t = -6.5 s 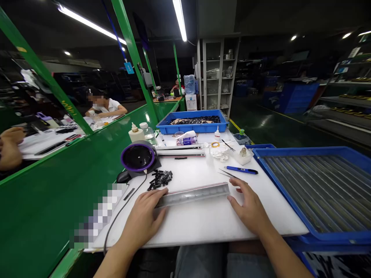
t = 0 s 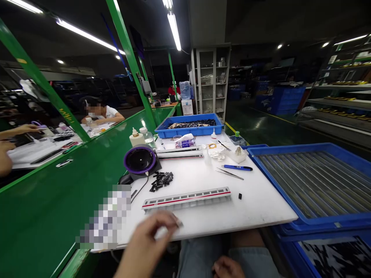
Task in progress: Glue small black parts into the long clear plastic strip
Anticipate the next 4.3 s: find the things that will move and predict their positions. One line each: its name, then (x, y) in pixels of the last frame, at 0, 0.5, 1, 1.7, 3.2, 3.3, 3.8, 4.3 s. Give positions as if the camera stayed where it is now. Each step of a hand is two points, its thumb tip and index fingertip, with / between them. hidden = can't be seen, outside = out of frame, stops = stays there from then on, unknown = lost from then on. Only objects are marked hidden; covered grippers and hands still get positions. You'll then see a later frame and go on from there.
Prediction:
long clear plastic strip with red stripe: (188, 200) (188, 200) (170, 201) (170, 198) (175, 191) stops
white squeeze glue bottle: (208, 161) (208, 161) (208, 161) (208, 161) (231, 159) (230, 163) (229, 168) (228, 168)
small black rectangular part: hidden hidden (244, 224) hidden (213, 183) stops
left hand: (176, 226)/(172, 231) (205, 204)/(207, 188) (205, 197)/(210, 186) (201, 194)/(205, 183) (204, 188)/(214, 187) stops

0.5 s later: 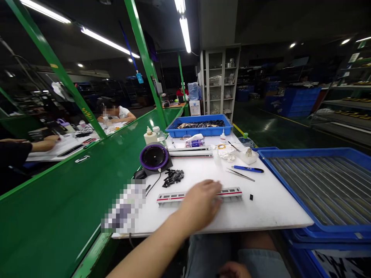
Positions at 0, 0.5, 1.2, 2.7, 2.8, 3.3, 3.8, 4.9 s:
long clear plastic strip with red stripe: (200, 196) (184, 195) (183, 193) (187, 187) stops
white squeeze glue bottle: (217, 158) (217, 158) (217, 158) (244, 158) (243, 162) (241, 167) stops
small black rectangular part: hidden (258, 222) hidden (224, 181) stops
left hand: (218, 200)/(220, 185) (217, 194)/(222, 184) (213, 191)/(217, 181) (215, 186)/(226, 185) stops

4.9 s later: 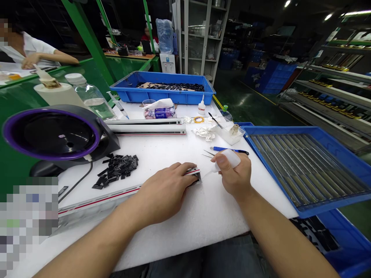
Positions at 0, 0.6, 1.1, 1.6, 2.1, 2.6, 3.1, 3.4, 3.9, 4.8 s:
long clear plastic strip with red stripe: (131, 196) (129, 198) (129, 198) (118, 195) (125, 201) (121, 201) (117, 200) stops
white squeeze glue bottle: (228, 160) (229, 160) (231, 161) (235, 142) (201, 157) stops
thin applicator stick: hidden hidden hidden hidden hidden hidden (234, 125) (231, 125) (215, 179) (250, 124)
right hand: (216, 155)/(212, 164) (217, 155)/(213, 164) (220, 154)/(216, 164) (233, 138)/(231, 134) (201, 162)/(202, 152) (225, 152)/(228, 142) (237, 125)/(240, 123) (238, 118)/(240, 122) (233, 171)/(233, 175) (260, 128)/(257, 131)

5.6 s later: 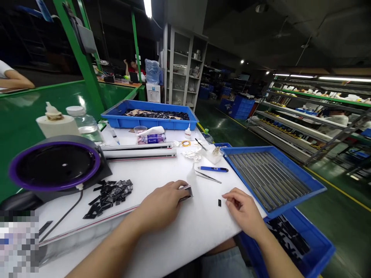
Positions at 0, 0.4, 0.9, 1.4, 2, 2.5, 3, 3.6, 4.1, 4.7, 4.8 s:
long clear plastic strip with red stripe: (121, 219) (120, 220) (129, 223) (123, 225) (188, 210) (192, 205) (192, 220) (190, 218) stops
small black rectangular part: (188, 192) (189, 191) (187, 198) (184, 199) hidden hidden (229, 211) stops
small black rectangular part: (220, 202) (220, 202) (221, 205) (227, 193) (245, 180) (235, 186) (214, 214) (163, 258) (163, 258) (153, 238) (150, 238)
left hand: (176, 201)/(191, 199) (179, 201)/(193, 198) (179, 210)/(192, 202) (179, 210)/(190, 202) (231, 204)/(230, 198) (143, 231)/(150, 202) (132, 260)/(146, 230) (130, 255)/(145, 226) (131, 254)/(144, 226) (132, 255)/(142, 225) (131, 254)/(139, 222)
right hand: (227, 199)/(222, 198) (222, 205)/(219, 201) (221, 214)/(220, 205) (230, 194)/(229, 194) (253, 185)/(250, 182) (245, 191)/(240, 187) (217, 227)/(216, 219) (173, 267)/(160, 271) (175, 268)/(155, 273) (157, 250)/(147, 252) (152, 244)/(144, 245)

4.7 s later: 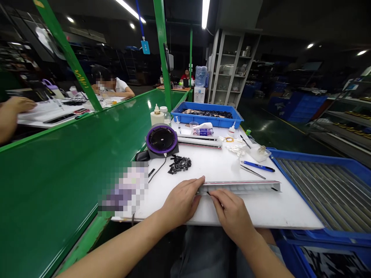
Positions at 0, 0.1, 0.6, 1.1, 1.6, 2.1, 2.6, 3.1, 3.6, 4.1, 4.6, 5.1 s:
long clear plastic strip with red stripe: (238, 187) (237, 186) (236, 186) (237, 185) (231, 191) (229, 185) (230, 183) (235, 185) stops
white squeeze glue bottle: (236, 166) (236, 166) (236, 166) (236, 166) (242, 159) (228, 150) (228, 151) (217, 173) (214, 173) (213, 173) stops
small black rectangular part: (209, 193) (207, 192) (198, 190) hidden hidden hidden hidden hidden hidden hidden hidden hidden
left hand: (197, 196)/(205, 179) (197, 195)/(204, 177) (195, 195)/(201, 184) (192, 191)/(197, 188) (199, 194)/(195, 190) (197, 187)/(193, 185) (198, 185)/(193, 184) (198, 187)/(195, 182) stops
right hand: (214, 198)/(208, 196) (211, 193)/(205, 192) (217, 194)/(209, 188) (230, 192)/(221, 183) (239, 165)/(244, 152) (225, 151)/(222, 144) (228, 150)/(223, 150) (207, 170)/(204, 174) (204, 170)/(202, 174) stops

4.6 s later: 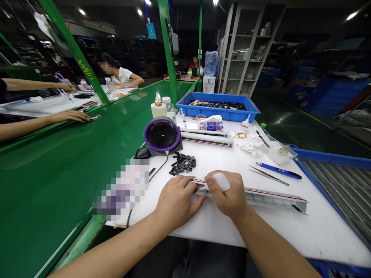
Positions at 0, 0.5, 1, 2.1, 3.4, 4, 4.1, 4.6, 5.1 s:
long clear plastic strip with red stripe: (248, 196) (248, 196) (248, 196) (249, 197) (239, 194) stops
white squeeze glue bottle: (220, 182) (219, 182) (220, 182) (222, 181) (239, 155) (234, 160) stops
thin applicator stick: hidden hidden hidden hidden hidden hidden (288, 143) (290, 142) (296, 151)
right hand: (208, 178)/(206, 184) (208, 178)/(205, 184) (208, 178)/(205, 184) (210, 177)/(207, 185) (236, 158)/(238, 154) (299, 139)/(300, 136) (298, 141)/(299, 140) (302, 133)/(304, 137) (317, 129)/(314, 136)

